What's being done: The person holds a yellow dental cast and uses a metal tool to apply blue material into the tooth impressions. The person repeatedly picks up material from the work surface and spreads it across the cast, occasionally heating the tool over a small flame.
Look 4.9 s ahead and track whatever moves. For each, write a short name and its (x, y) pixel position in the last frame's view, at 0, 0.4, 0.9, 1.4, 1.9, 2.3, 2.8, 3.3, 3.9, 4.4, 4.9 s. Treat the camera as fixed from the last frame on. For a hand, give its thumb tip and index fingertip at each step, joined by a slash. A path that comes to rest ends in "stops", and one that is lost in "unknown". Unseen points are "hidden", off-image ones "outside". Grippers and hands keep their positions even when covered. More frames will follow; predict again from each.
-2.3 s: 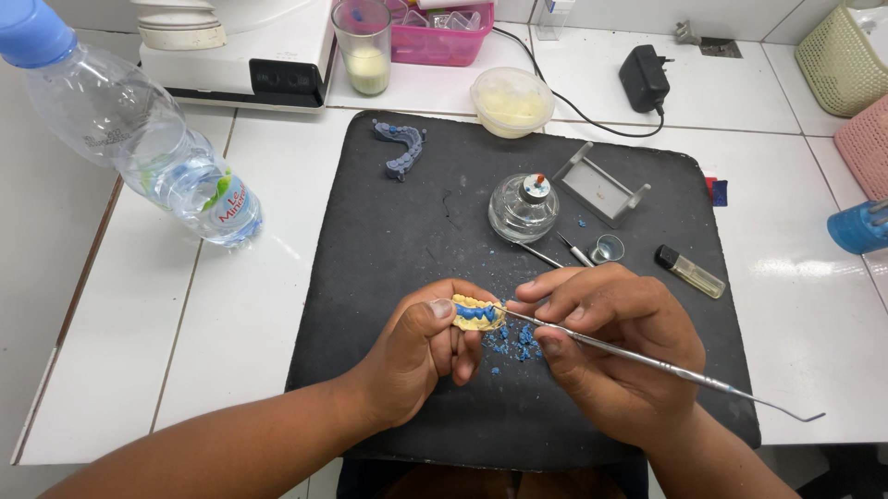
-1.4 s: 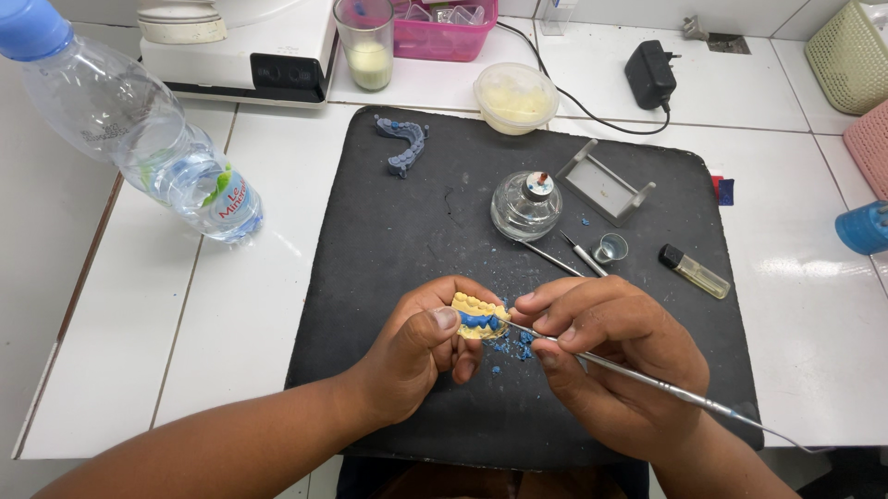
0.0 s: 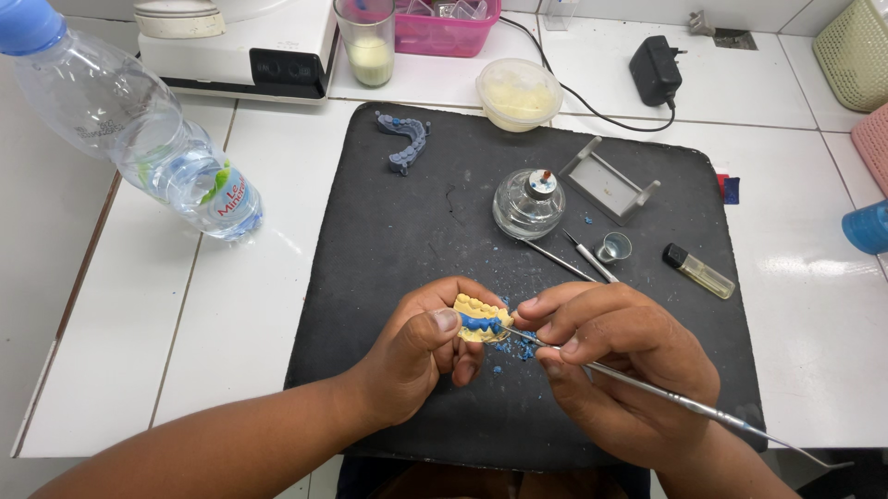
long double-ended metal wax tool: (669, 395) (670, 396) (670, 397) (668, 395) (718, 291) (638, 307) (623, 293) (641, 277) (672, 215) (639, 195) (652, 195)
lump of blue wax: hidden hidden hidden hidden (567, 355) (567, 355) (567, 347) (541, 346) (551, 355) stops
right hand: (543, 362)/(570, 347) (544, 360)/(566, 348) (546, 366)/(569, 350) (544, 358)/(568, 345) (603, 289)/(624, 272) (591, 344)/(597, 336) (581, 336)/(588, 326) (570, 321)/(590, 318) (597, 193)/(613, 190) (576, 179)/(583, 177) (588, 177)/(597, 177)

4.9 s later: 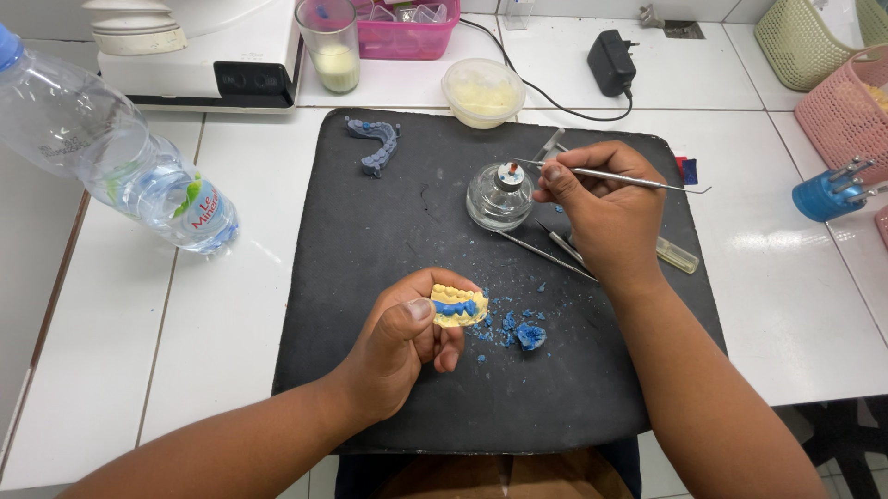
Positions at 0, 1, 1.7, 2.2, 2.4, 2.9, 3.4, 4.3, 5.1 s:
yellow dental cast with blue wax: (459, 305) (455, 304) (467, 314) (469, 317) stops
long double-ended metal wax tool: (610, 176) (614, 299) (625, 343) (625, 349) stops
left hand: (425, 297)/(472, 300) (417, 315)/(473, 277) (454, 360)/(483, 288) (458, 360)/(485, 289) (455, 358)/(482, 291) (459, 363)/(486, 292) stops
right hand: (551, 163)/(560, 163) (552, 301)/(561, 290) (535, 336)/(555, 331) (524, 340)/(541, 336) (524, 341)/(540, 336) (527, 342)/(543, 342) (530, 342)/(547, 345) (526, 340)/(543, 339) (526, 348)/(540, 348)

